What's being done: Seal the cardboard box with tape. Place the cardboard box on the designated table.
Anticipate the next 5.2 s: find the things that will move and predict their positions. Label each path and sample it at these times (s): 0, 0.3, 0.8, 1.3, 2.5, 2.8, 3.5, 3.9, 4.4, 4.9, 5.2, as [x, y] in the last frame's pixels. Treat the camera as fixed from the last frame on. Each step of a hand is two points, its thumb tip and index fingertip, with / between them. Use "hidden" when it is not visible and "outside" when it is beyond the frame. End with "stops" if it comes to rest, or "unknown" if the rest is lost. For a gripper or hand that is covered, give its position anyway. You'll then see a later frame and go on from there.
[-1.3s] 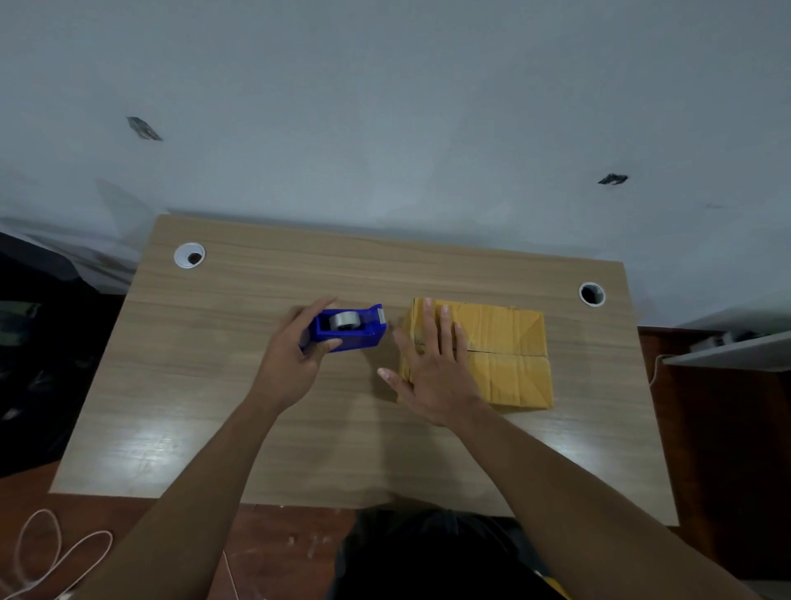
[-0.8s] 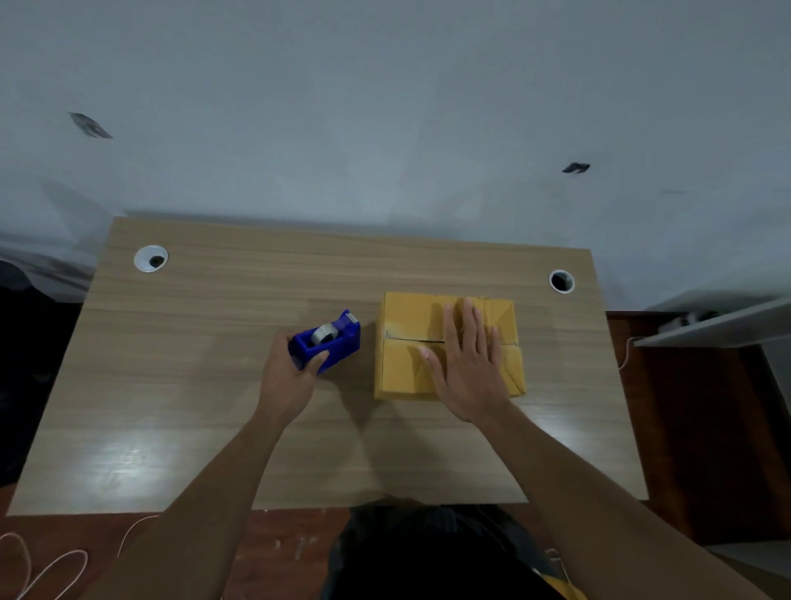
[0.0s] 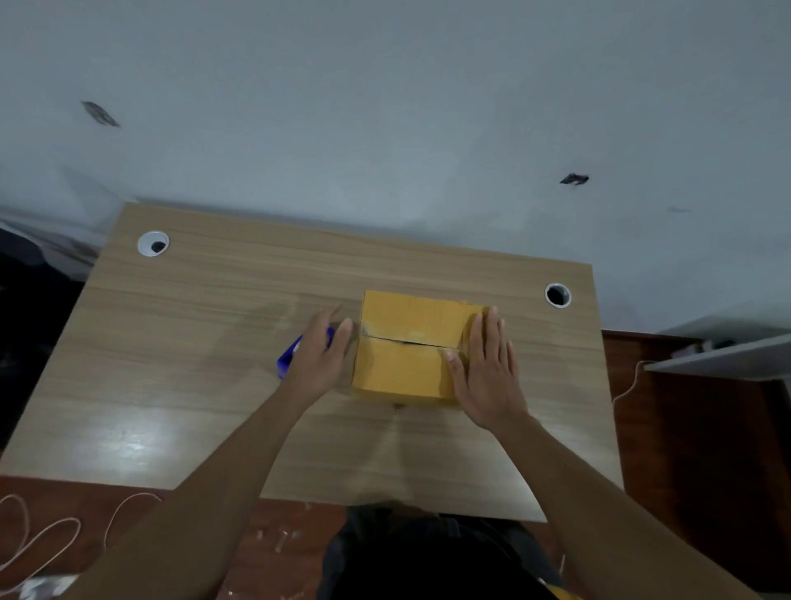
yellow cardboard box: [428, 348] [431, 344] [438, 340] [434, 338] [504, 507] [528, 569] outside outside outside outside outside
left hand: [347, 322]/[338, 305] [373, 318]/[369, 301] [379, 315]/[386, 322] [374, 311]/[372, 311] [448, 450]/[462, 458] [474, 504]/[487, 508] outside outside outside outside outside
right hand: [453, 352]/[482, 318] [462, 346]/[492, 312] [498, 321]/[489, 314] [499, 317]/[488, 322] [593, 526]/[567, 505] [622, 599]/[588, 563] outside outside outside outside outside

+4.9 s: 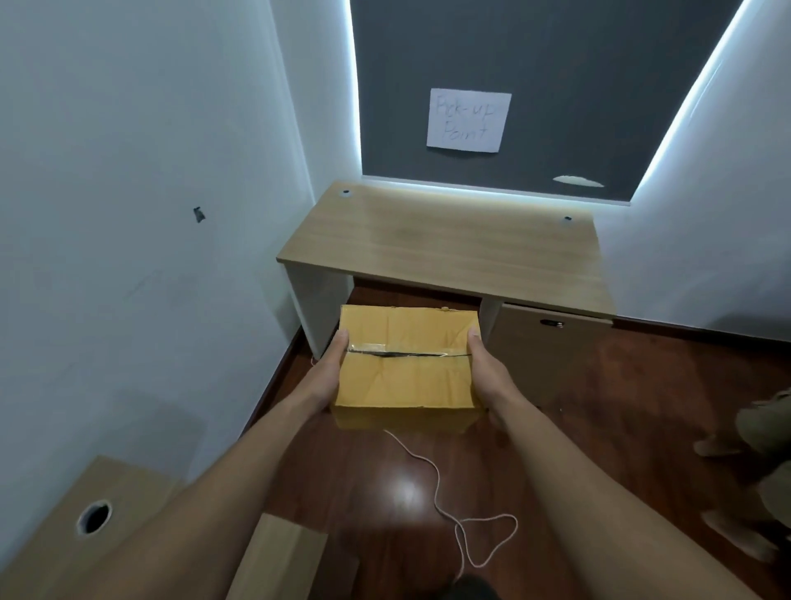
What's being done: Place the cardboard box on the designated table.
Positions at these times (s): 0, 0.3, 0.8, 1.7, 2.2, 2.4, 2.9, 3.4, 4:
yellow cardboard box: [407, 360] [428, 313] [452, 259] [426, 203] [427, 206] [434, 205] [448, 204] [453, 198] [456, 187]
left hand: [344, 328]/[368, 348] [374, 281]/[396, 306] [405, 232]/[422, 249] [391, 175]/[404, 196] [395, 183]/[408, 198] [404, 182]/[415, 199] [422, 181]/[426, 200] [426, 182]/[426, 200] [431, 166]/[433, 181]
right hand: [471, 325]/[454, 348] [486, 281]/[474, 303] [503, 237]/[487, 254] [466, 187]/[465, 205] [465, 191]/[462, 210] [470, 190]/[466, 207] [475, 193]/[476, 207] [478, 183]/[477, 193] [490, 175]/[482, 189]

